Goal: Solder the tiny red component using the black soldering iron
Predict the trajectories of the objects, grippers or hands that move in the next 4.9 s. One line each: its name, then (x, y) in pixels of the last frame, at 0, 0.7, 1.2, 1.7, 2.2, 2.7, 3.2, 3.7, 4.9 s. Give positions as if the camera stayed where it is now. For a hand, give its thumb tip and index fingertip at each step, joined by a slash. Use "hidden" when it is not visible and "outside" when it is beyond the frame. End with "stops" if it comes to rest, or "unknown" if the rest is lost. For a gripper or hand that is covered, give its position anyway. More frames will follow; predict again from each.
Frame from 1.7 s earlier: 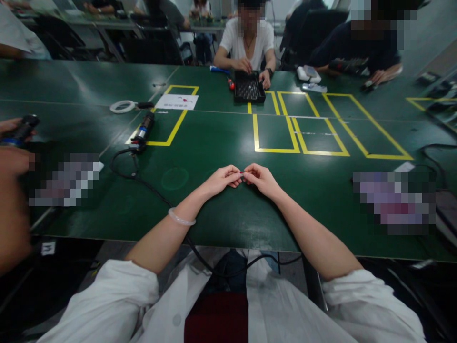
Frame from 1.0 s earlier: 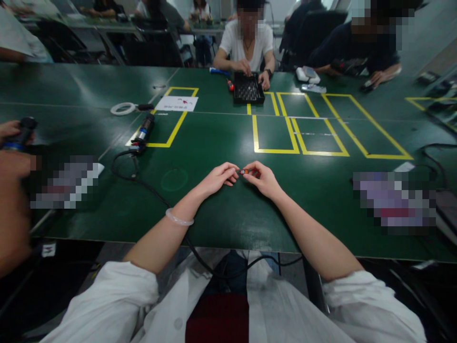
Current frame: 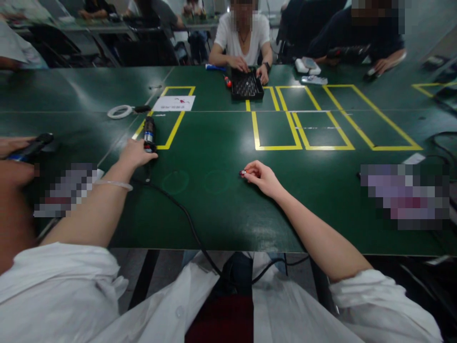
black corded soldering iron with blue label: (168, 139) (227, 153) (240, 161) (241, 161) (240, 159) (233, 154) (162, 133) (141, 132) (140, 135)
tiny red component: (243, 173) (245, 173) (247, 175) (246, 176) (245, 176) (228, 173) (181, 158) (145, 147) (146, 148)

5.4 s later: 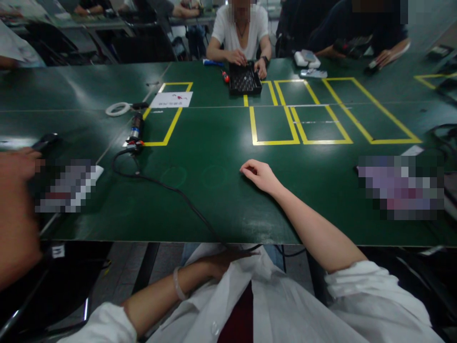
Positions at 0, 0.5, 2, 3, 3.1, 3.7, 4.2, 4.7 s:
tiny red component: (141, 144) (141, 144) (235, 161) (240, 169) stops
left hand: (247, 288)/(262, 254) (196, 274)/(205, 280) (236, 158)/(240, 149) (241, 171)/(238, 169) (241, 173)/(239, 169) (239, 174)/(237, 168) stops

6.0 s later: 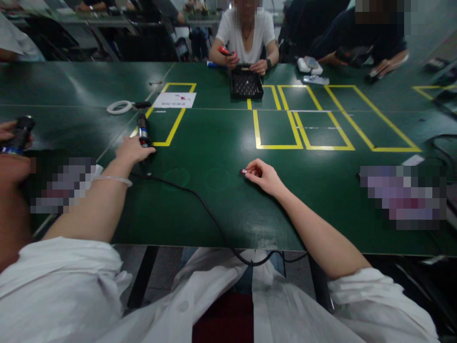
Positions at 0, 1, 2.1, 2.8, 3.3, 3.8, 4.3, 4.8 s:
black corded soldering iron with blue label: (144, 131) (241, 157) stops
left hand: (156, 149)/(141, 142) (239, 181)/(237, 163) (241, 183)/(237, 163) (241, 183)/(237, 162) (241, 183)/(236, 163) (242, 183)/(236, 163) (242, 184)/(236, 162) (245, 186)/(237, 162)

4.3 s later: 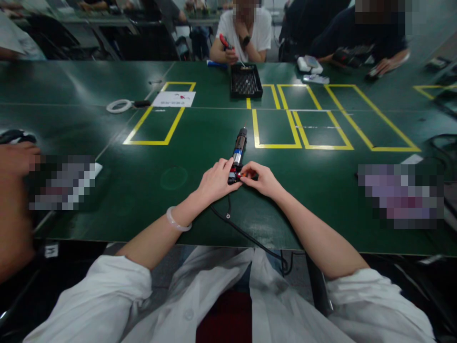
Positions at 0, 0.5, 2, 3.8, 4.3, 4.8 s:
black corded soldering iron with blue label: (237, 155) (238, 155) (234, 152) (141, 125) (142, 124) (140, 127)
tiny red component: (240, 175) (244, 171) (234, 171) (139, 140) (151, 134) (165, 127)
left hand: (240, 183)/(234, 161) (243, 185)/(235, 161) (237, 178)/(232, 156) (150, 144)/(134, 135) (145, 138)/(141, 135) (172, 132)/(168, 127)

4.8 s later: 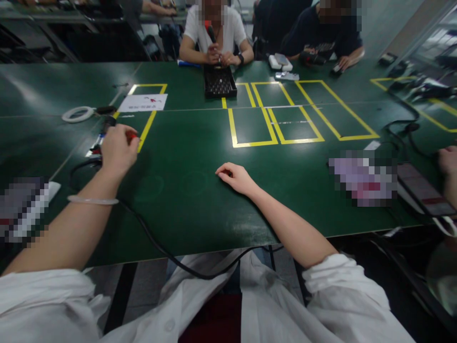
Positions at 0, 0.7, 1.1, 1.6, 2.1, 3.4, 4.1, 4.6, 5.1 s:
black corded soldering iron with blue label: (102, 136) (102, 136) (102, 136) (102, 136) (102, 136) (136, 143) (214, 160) stops
tiny red component: (131, 135) (216, 179) (215, 177) (215, 176) (215, 178) (219, 174) (224, 175) (221, 175) (219, 176)
left hand: (140, 140)/(135, 135) (215, 178)/(218, 168) (212, 173)/(215, 175) (215, 180)/(215, 176) (215, 182)/(213, 177) (152, 166)/(139, 155) (221, 185)/(216, 163) (221, 185)/(216, 163) (223, 180)/(215, 161)
right hand: (220, 175)/(217, 176) (215, 184)/(213, 179) (216, 180)/(217, 178) (216, 177)/(218, 177) (217, 182)/(217, 177) (220, 178)/(221, 174) (224, 177)/(228, 175) (223, 178)/(223, 178) (225, 172)/(225, 176)

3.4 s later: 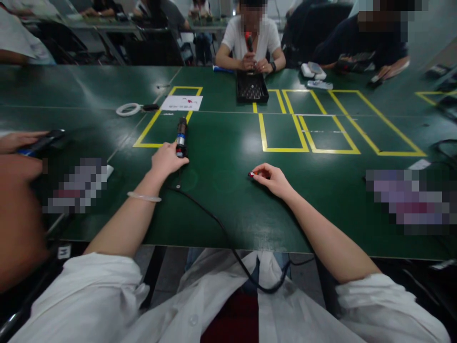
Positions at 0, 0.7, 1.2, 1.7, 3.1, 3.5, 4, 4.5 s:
black corded soldering iron with blue label: (181, 137) (254, 160) (255, 160) (255, 159) (156, 135) stops
tiny red component: (252, 174) (257, 176) (255, 176) (253, 177) (158, 146) (159, 147) (156, 146) (155, 140)
left hand: (188, 160)/(178, 149) (253, 185)/(249, 164) (253, 185)/(250, 163) (255, 181)/(248, 162) (164, 148)/(149, 143) (163, 150)/(153, 140) (160, 148)/(152, 139) (160, 143)/(155, 135)

